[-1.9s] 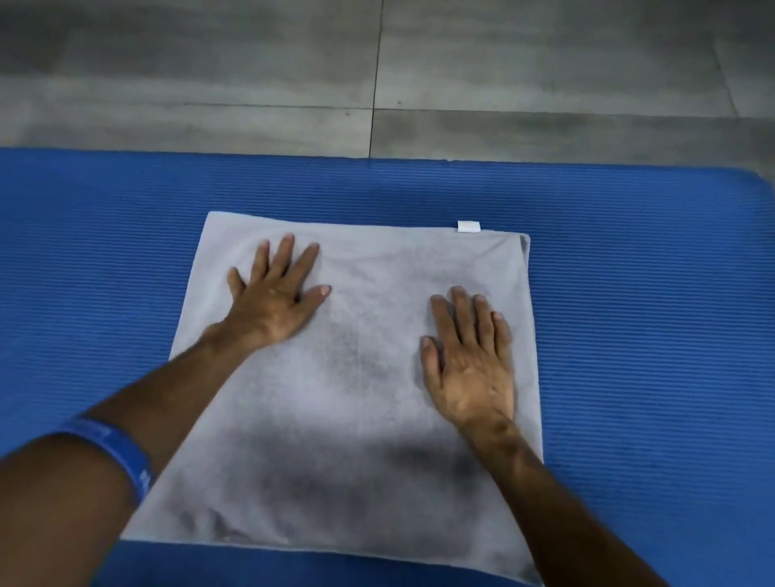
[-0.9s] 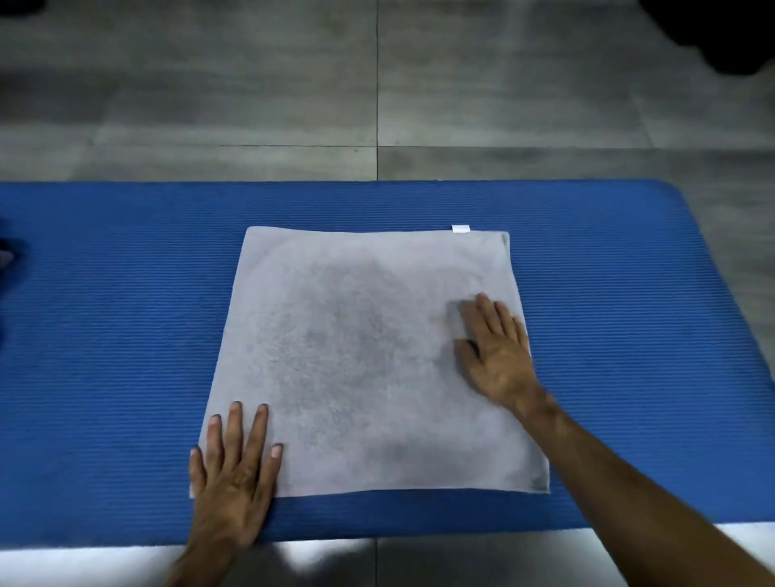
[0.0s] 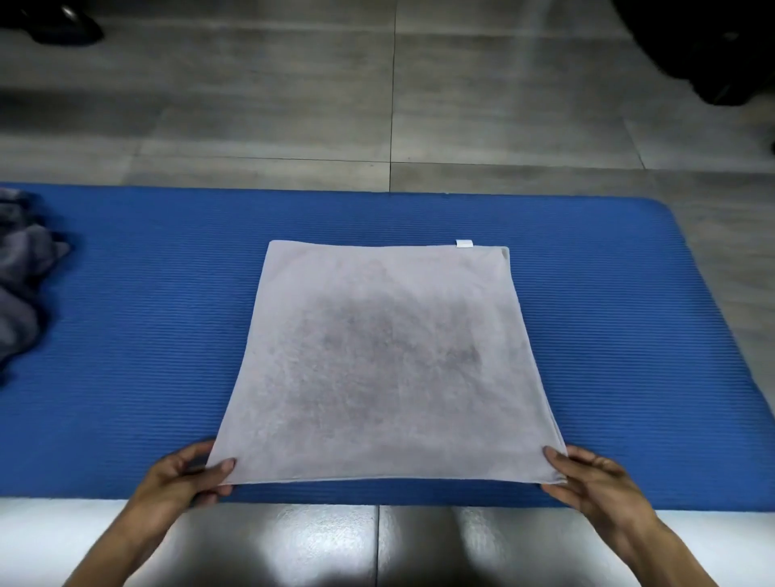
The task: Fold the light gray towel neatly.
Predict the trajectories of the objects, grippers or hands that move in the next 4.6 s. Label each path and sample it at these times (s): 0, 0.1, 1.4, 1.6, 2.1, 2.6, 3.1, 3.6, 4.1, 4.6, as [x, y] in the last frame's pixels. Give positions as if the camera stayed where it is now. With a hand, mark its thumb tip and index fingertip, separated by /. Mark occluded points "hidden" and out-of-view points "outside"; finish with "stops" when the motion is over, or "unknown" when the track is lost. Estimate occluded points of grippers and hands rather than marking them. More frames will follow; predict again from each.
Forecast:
light gray towel: [387, 363] [391, 384] [398, 382] [399, 403] [395, 404] [397, 403] [399, 401] [395, 372] stops
left hand: [235, 473]/[237, 452] [237, 502]/[234, 461] [276, 462]/[306, 409] [265, 467]/[267, 462] [267, 397]/[271, 372] [257, 389]/[252, 389] [241, 388]/[244, 385] [254, 318]/[257, 315] [284, 415]/[277, 391] [314, 389]/[300, 355]
right hand: [535, 464]/[541, 461] [553, 491]/[553, 482] [544, 451]/[525, 422] [557, 494]/[527, 455] [525, 397]/[531, 386] [530, 390]/[551, 388] [548, 391]/[550, 387] [526, 306]/[525, 309] [490, 375]/[494, 347] [420, 374]/[417, 358]

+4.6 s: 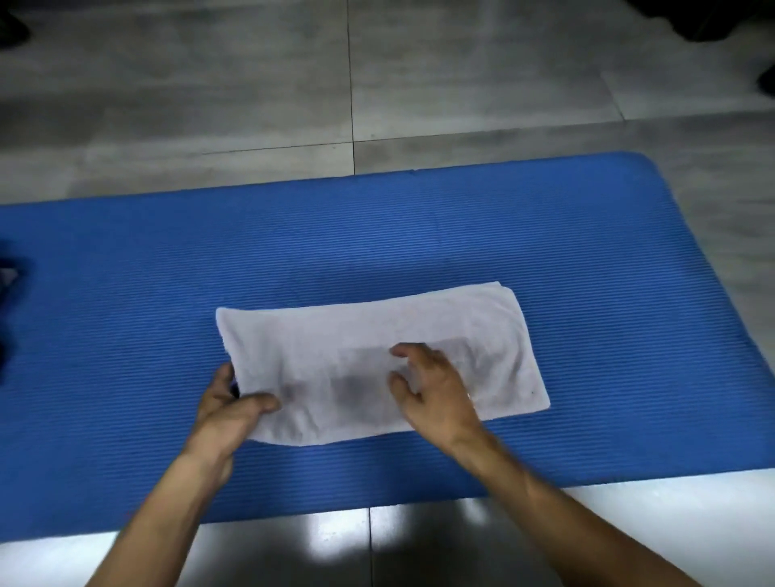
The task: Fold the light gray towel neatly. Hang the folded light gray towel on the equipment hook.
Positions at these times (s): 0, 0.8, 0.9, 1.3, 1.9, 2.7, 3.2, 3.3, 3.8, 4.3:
light gray towel: [378, 366] [454, 352] [452, 352] [452, 352] [444, 356] [481, 405] [440, 389] [440, 389] [459, 400] hidden
left hand: [281, 399]/[265, 364] [401, 440]/[411, 406] [409, 437]/[412, 410] [411, 425]/[408, 409] [410, 381]/[397, 346] [426, 417]/[414, 409] [404, 426]/[414, 398] [399, 435]/[406, 398] [379, 419]/[368, 377] unknown
right hand: [393, 371]/[390, 353] [515, 316]/[506, 285] [518, 317]/[520, 289] [539, 375]/[546, 345] [507, 364]/[523, 331] [583, 364]/[577, 364] [481, 407]/[472, 379] [487, 406]/[485, 390] [412, 363]/[423, 348] unknown

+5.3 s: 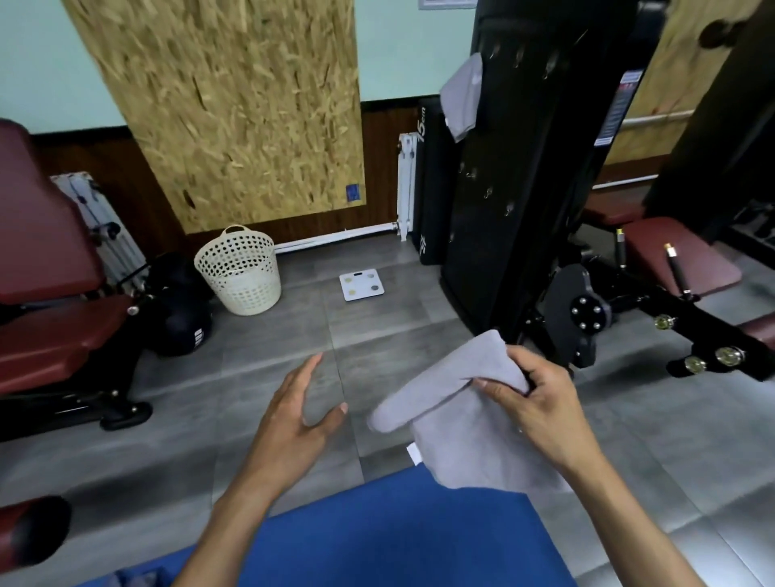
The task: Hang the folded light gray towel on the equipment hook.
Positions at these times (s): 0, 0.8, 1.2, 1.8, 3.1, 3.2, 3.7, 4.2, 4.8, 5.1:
light gray towel: [466, 414] [429, 216] [444, 165] [466, 109] [481, 96] [482, 96] [483, 102] hidden hidden hidden
left hand: [346, 407]/[324, 349] [386, 205]/[383, 178] [414, 143]/[414, 129] [469, 78]/[471, 72] [476, 78]/[479, 70] [467, 89]/[468, 78] [443, 163]/[450, 158] [465, 238]/[476, 238] [446, 382]/[458, 396] [466, 486]/[479, 513]
right hand: [478, 379]/[477, 362] [432, 183]/[431, 176] [451, 137]/[455, 126] [472, 83]/[475, 80] [486, 70]/[494, 62] [483, 82]/[494, 71] [449, 172]/[454, 173] [445, 261]/[451, 264] [394, 395]/[400, 401] [399, 454]/[406, 465]

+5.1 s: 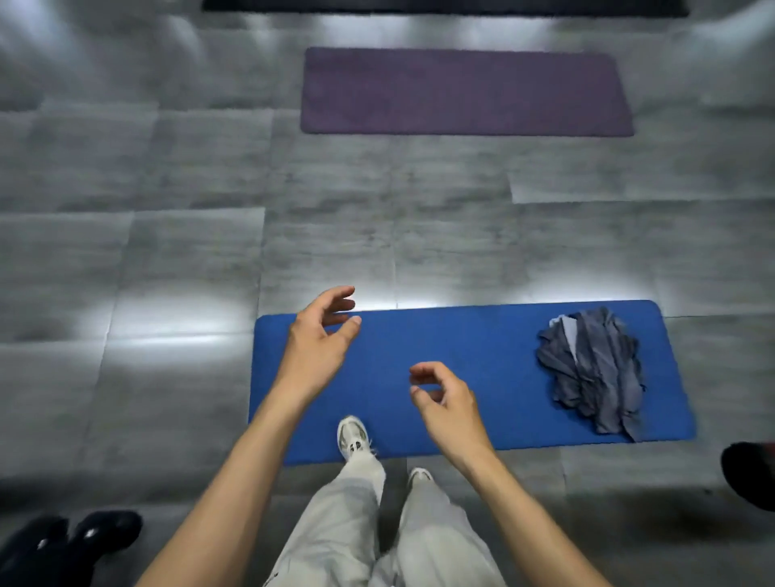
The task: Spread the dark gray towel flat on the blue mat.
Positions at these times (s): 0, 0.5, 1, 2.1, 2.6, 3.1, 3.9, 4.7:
dark gray towel: [603, 367] [603, 367] [603, 367] [603, 367] [603, 367] [603, 367] [711, 338] [670, 290]
left hand: [356, 318]/[356, 290] [450, 133]/[460, 113] [584, 33]/[600, 26] [705, 181]/[721, 192] [718, 280]/[721, 288] [630, 333]/[628, 344] [712, 321]/[715, 325] [727, 230]/[759, 229]
right hand: [413, 389]/[409, 374] [465, 225]/[464, 210] [545, 115]/[552, 101] [635, 207]/[656, 200] [674, 303]/[684, 304] [613, 334]/[615, 335] [649, 324]/[680, 348] outside

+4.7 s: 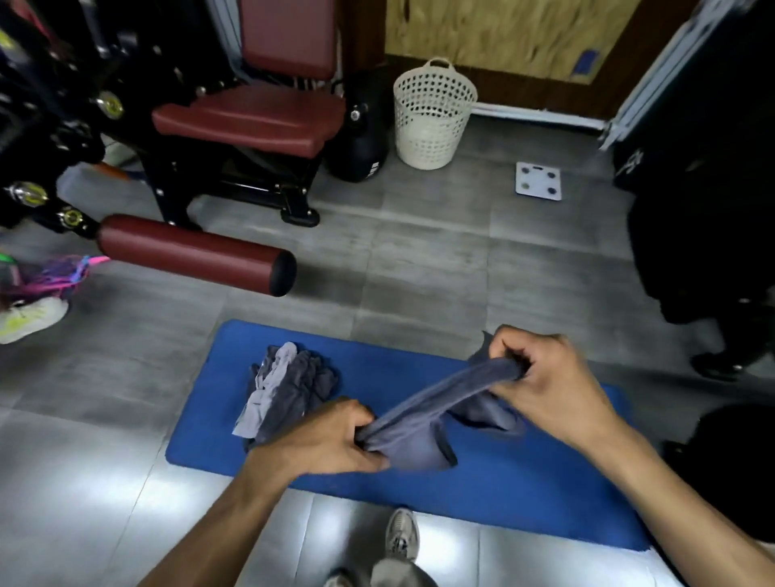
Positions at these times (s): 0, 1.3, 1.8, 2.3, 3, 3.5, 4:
dark gray towel: [436, 409] [648, 544] [675, 514] [597, 581] outside outside [544, 541]
left hand: [387, 460]/[355, 449] [580, 577]/[600, 579] outside outside outside outside [452, 558]/[446, 545]
right hand: [493, 378]/[510, 374] outside/[744, 569] outside outside outside outside outside/[664, 585]

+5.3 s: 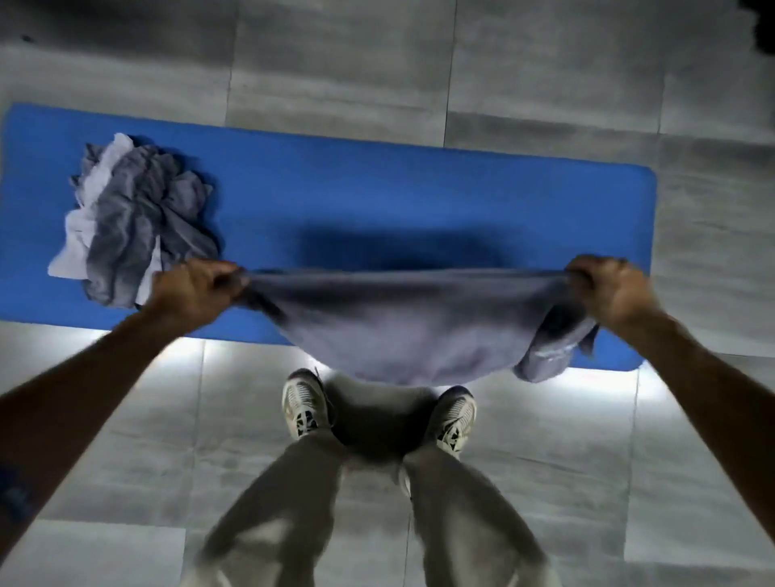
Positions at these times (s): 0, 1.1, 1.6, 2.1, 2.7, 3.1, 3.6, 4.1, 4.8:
dark gray towel: [412, 321] [393, 236] [385, 256] [380, 260] [395, 275] [395, 276] [399, 271] stops
left hand: [257, 276]/[239, 298] [286, 294]/[286, 287] [364, 310]/[359, 302] [392, 339]/[399, 320] [409, 348]/[408, 338] [411, 323]/[419, 302] [420, 317]/[440, 283] stops
right hand: [571, 275]/[567, 277] [469, 293]/[464, 282] [479, 283]/[482, 274] [492, 267]/[498, 270] [527, 309]/[543, 306] [557, 277]/[560, 273] [532, 272]/[539, 261] [512, 231]/[506, 228] [554, 296]/[573, 297]

